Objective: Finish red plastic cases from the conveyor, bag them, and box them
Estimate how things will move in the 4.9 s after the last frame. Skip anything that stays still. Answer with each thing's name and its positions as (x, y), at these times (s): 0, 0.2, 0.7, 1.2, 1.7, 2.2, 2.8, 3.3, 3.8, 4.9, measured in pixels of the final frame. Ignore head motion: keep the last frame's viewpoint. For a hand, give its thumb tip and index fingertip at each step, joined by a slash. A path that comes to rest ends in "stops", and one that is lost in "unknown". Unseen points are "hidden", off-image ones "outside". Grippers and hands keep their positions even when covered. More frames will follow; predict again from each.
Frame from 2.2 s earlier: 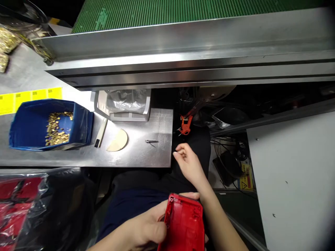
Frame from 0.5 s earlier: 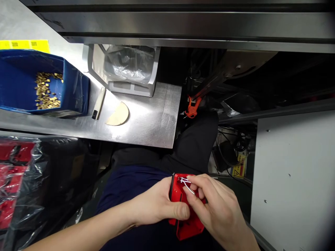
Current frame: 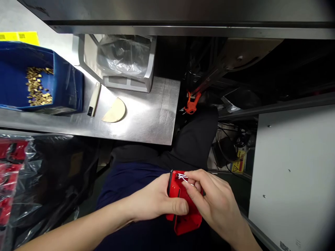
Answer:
red plastic case with black trim: (184, 202) (185, 201) (184, 211) (177, 220) (180, 220) (180, 219) (177, 202) (176, 195) (177, 199) (176, 207)
metal nail clippers: (185, 179) (185, 178) (195, 139) (177, 137) (184, 193) (177, 188) (186, 191) (182, 193) (191, 188) (178, 191)
left hand: (196, 214)/(199, 201) (195, 210)/(194, 201) (175, 231)/(199, 191) (168, 240)/(191, 184) (183, 227)/(195, 213) (183, 216)/(194, 212) (180, 227)/(185, 173) (186, 231)/(187, 175) (183, 220)/(185, 172) (178, 208)/(190, 193)
right hand: (188, 183)/(185, 183) (187, 182)/(186, 183) (192, 144)/(194, 138) (175, 141)/(176, 136) (186, 201)/(182, 195) (191, 198)/(181, 192) (183, 197)/(183, 197) (176, 195)/(177, 199) (187, 191)/(189, 192) (179, 194)/(179, 190)

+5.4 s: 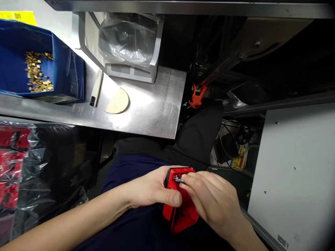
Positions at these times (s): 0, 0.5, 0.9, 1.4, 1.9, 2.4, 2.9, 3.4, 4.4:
red plastic case with black trim: (181, 199) (182, 195) (180, 181) (178, 180) (178, 182) (145, 170) (107, 153) (131, 145) (168, 158)
metal nail clippers: (180, 180) (192, 177) (183, 188) (179, 188) (187, 182) (172, 117) (155, 105) stops
left hand: (187, 205)/(198, 188) (184, 205)/(195, 177) (193, 230)/(190, 166) (191, 226)/(190, 167) (191, 217)/(189, 164) (136, 194)/(157, 144) (88, 193)/(127, 131) (116, 125)/(136, 124) (162, 162)/(165, 135)
right hand: (189, 188)/(182, 181) (190, 185)/(192, 182) (182, 189)/(183, 195) (180, 189)/(181, 197) (186, 187)/(188, 196) (168, 119)/(171, 118) (148, 107)/(157, 104) (140, 165)/(134, 147) (182, 153)/(176, 164)

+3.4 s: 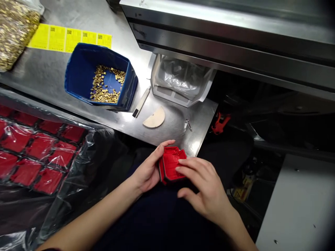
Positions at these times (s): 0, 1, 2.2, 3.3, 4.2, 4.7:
red plastic case with black trim: (173, 165) (208, 187) (196, 172) (201, 180) (192, 165) (184, 197)
left hand: (163, 143)/(173, 142) (205, 191)/(206, 164) (192, 158)/(194, 148) (193, 156)/(200, 158) (191, 158)/(195, 150) (174, 196)/(190, 169)
right hand: (180, 186)/(178, 169) (224, 187)/(213, 194) (202, 174)/(197, 181) (218, 171)/(208, 169) (192, 191)/(190, 177) (192, 185)/(201, 200)

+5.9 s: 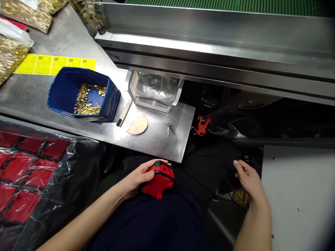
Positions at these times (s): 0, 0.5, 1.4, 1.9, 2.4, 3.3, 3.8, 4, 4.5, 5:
red plastic case with black trim: (158, 180) (157, 178) (142, 188) (147, 185) (146, 185) (147, 183) stops
cream half-round polishing pad: (139, 125) (139, 125) (156, 140) (149, 188) (150, 187) (154, 184) (160, 190) (154, 184) (159, 185) (156, 182)
left hand: (156, 174)/(167, 164) (153, 159)/(162, 159) (138, 169)/(152, 164) (148, 160)/(156, 166) stops
right hand: (234, 163)/(238, 174) (252, 158)/(247, 160) (158, 145)/(156, 142) (152, 193)/(157, 195) (155, 192)/(159, 193) (157, 189)/(160, 190) (160, 189)/(162, 192) (157, 189)/(160, 190) (160, 188)/(163, 190) (158, 186)/(162, 188)

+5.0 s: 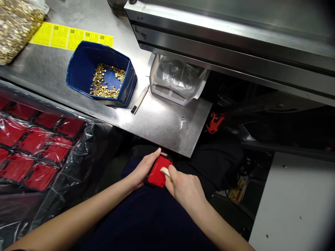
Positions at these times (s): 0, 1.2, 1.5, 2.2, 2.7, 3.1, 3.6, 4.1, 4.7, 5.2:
red plastic case with black trim: (159, 172) (156, 168) (156, 169) (159, 169) (162, 171) (155, 174) (144, 176) (148, 175) (164, 169) (177, 189)
cream half-round polishing pad: (166, 172) (164, 170) (164, 176) (165, 173) (172, 175) (175, 155) (157, 128) stops
orange air blow gun: (215, 123) (215, 123) (215, 123) (215, 123) (215, 123) (215, 123) (213, 124) (210, 126) (182, 175) (211, 172)
left hand: (161, 147)/(167, 156) (161, 148)/(167, 155) (162, 147)/(168, 155) (162, 147)/(168, 157) (164, 147)/(169, 158) (157, 148)/(165, 157) (141, 153)/(154, 153) (143, 152)/(154, 149) (155, 158)/(156, 151) (170, 199)/(183, 161)
right hand: (168, 176)/(171, 178) (166, 175)/(169, 178) (166, 181)/(169, 183) (168, 177)/(171, 178) (171, 175)/(174, 177) (172, 156)/(174, 158) (218, 124)/(215, 122) (215, 127)/(211, 120) (191, 179)/(193, 178) (225, 176)/(226, 178)

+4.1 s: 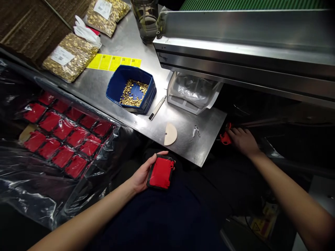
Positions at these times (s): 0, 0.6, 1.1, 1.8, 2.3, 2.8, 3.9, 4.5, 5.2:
red plastic case with black trim: (161, 173) (174, 170) (185, 188) (189, 180) (186, 168) (192, 163) (218, 155) stops
orange air blow gun: (226, 136) (191, 182) (223, 183) (223, 184) (229, 144) (227, 131) (230, 130) stops
small clear plastic bag: hidden hidden hidden hidden hidden hidden (189, 89) (209, 132) (187, 143)
left hand: (157, 154)/(167, 153) (167, 161)/(169, 155) (179, 203)/(194, 167) (179, 194)/(191, 162) (171, 168)/(177, 157) (182, 159)/(184, 158) (201, 83)/(195, 82) (210, 128)/(202, 133) (178, 138)/(181, 142)
right hand: (232, 137)/(227, 130) (202, 188)/(204, 187) (240, 190)/(241, 192) (238, 196)/(241, 198) (237, 142)/(229, 137) (238, 136)/(234, 125) (214, 163)/(213, 173) (200, 139)/(202, 138) (196, 141)/(194, 145)

